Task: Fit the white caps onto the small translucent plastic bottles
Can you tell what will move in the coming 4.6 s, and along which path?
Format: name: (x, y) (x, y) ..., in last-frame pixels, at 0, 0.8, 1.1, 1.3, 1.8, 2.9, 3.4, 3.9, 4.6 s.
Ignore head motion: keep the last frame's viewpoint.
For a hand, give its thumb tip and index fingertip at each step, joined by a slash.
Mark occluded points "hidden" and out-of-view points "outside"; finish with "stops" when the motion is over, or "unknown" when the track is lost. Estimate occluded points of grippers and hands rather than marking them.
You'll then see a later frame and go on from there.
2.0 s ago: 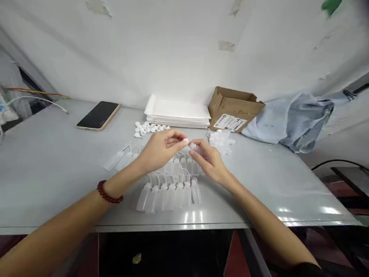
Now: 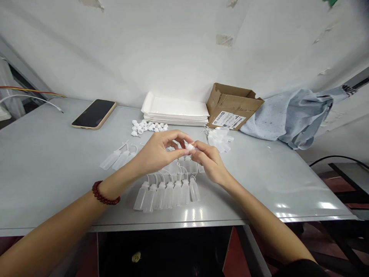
white bottle cap: (190, 147) (190, 152) (190, 151) (190, 148) (191, 151) (193, 154) (191, 151) (192, 149) (193, 152)
left hand: (192, 150)/(195, 145) (192, 152)/(194, 151) (190, 153)/(195, 151) (193, 152)/(195, 140) (193, 150)/(190, 156) (193, 153)/(192, 159) (189, 147)/(187, 153) (189, 145)/(185, 158) (193, 154)/(192, 154)
right hand: (192, 149)/(191, 157) (190, 153)/(189, 162) (192, 149)/(193, 160) (191, 150)/(191, 159) (190, 153)/(189, 157) (199, 136)/(195, 159) (196, 142)/(199, 156) (200, 143)/(199, 152) (198, 140)/(196, 154)

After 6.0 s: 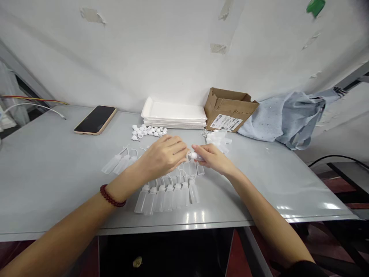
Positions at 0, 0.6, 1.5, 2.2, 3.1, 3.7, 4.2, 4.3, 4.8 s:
small translucent plastic bottle: (198, 157) (225, 136) hidden hidden hidden hidden hidden hidden hidden
small translucent plastic bottle: (201, 169) (201, 169) (201, 167) (203, 149) (192, 152) (195, 156) stops
white bottle cap: hidden hidden hidden (166, 135) (188, 146) (189, 148) (189, 150) stops
left hand: (184, 156)/(186, 154) (134, 136)/(134, 137) (137, 139)/(135, 139) (168, 137)/(164, 139) (190, 145)/(189, 147) (191, 149)/(193, 149) (192, 151)/(190, 151) (192, 152)/(191, 152) (190, 152)/(185, 157)
right hand: (191, 145)/(202, 160) (225, 135)/(227, 131) (202, 181)/(196, 160) (204, 158)/(198, 139) (190, 152)/(185, 145) (193, 149)/(189, 153) (189, 153)/(186, 154) (188, 154)/(189, 151) (187, 160)/(189, 150)

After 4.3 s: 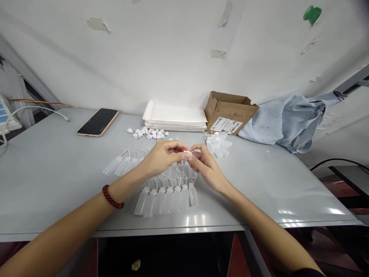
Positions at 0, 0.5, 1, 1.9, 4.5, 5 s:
white bottle cap: (189, 153) (189, 156) (190, 158) (194, 159) hidden hidden
left hand: (192, 155)/(191, 154) (190, 154)/(185, 159) (190, 158)/(189, 162) (194, 160)/(192, 166) (176, 143)/(179, 139) (175, 141)/(178, 136)
right hand: (189, 156)/(189, 154) (187, 162)/(189, 153) (189, 164)/(190, 155) (194, 168)/(190, 159) unknown

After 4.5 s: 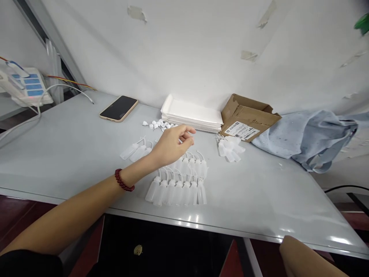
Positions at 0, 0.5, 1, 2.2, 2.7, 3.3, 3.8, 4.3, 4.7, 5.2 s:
small translucent plastic bottle: (201, 193) (201, 193) (201, 193) (201, 194) (202, 194) (207, 198) (207, 200) (209, 201) (214, 201) (209, 151)
white bottle cap: hidden hidden hidden hidden hidden hidden hidden hidden (172, 136) (199, 136)
left hand: (193, 139)/(195, 135) (192, 137)/(195, 133) (172, 123)/(174, 120) (167, 119)/(170, 119) (167, 119)/(170, 119) (167, 121)/(169, 121) (173, 136)/(175, 136) (171, 137)/(172, 139) (170, 137)/(173, 137) (200, 136)/(201, 136)

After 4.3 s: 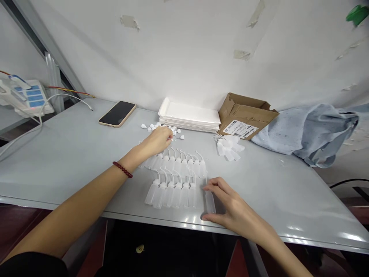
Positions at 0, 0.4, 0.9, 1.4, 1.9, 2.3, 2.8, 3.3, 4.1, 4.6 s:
small translucent plastic bottle: (210, 202) (214, 201) (206, 151) (194, 151) (194, 154) (195, 151) (195, 155) (195, 154) (202, 152) (203, 153)
white bottle cap: hidden (170, 138) (195, 137) (192, 133) (193, 139) (194, 142) (196, 145) (194, 143) (198, 147) (197, 148)
left hand: (169, 139)/(171, 141) (169, 139)/(172, 139) (196, 138)/(197, 137) (195, 134)/(193, 132) (197, 139)/(194, 137) (196, 140)/(195, 140) (199, 146)/(201, 143) (197, 143)/(196, 142) (200, 145)/(197, 151) (197, 151)/(200, 149)
right hand: (205, 216)/(202, 191) (210, 212)/(206, 189) (198, 161)/(202, 141) (189, 159)/(192, 143) (193, 158)/(189, 147) (198, 156)/(191, 143) (191, 161)/(195, 137) (193, 162)/(190, 145) (197, 154)/(198, 150) (198, 152)/(197, 159)

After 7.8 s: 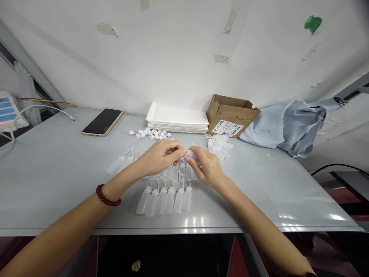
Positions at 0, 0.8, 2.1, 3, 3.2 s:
small translucent plastic bottle: (192, 155) (196, 156) (212, 142) (204, 149) (204, 149)
white bottle cap: (187, 152) (188, 152) hidden (206, 142) (206, 142)
left hand: (188, 151)/(182, 161) (186, 149)/(182, 159) (172, 143)/(171, 144) (176, 144)/(172, 147) (176, 144)/(173, 147)
right hand: (188, 159)/(187, 153) (187, 157)/(192, 143) (210, 144)/(204, 142) (184, 216)/(196, 200) (186, 215)/(195, 197)

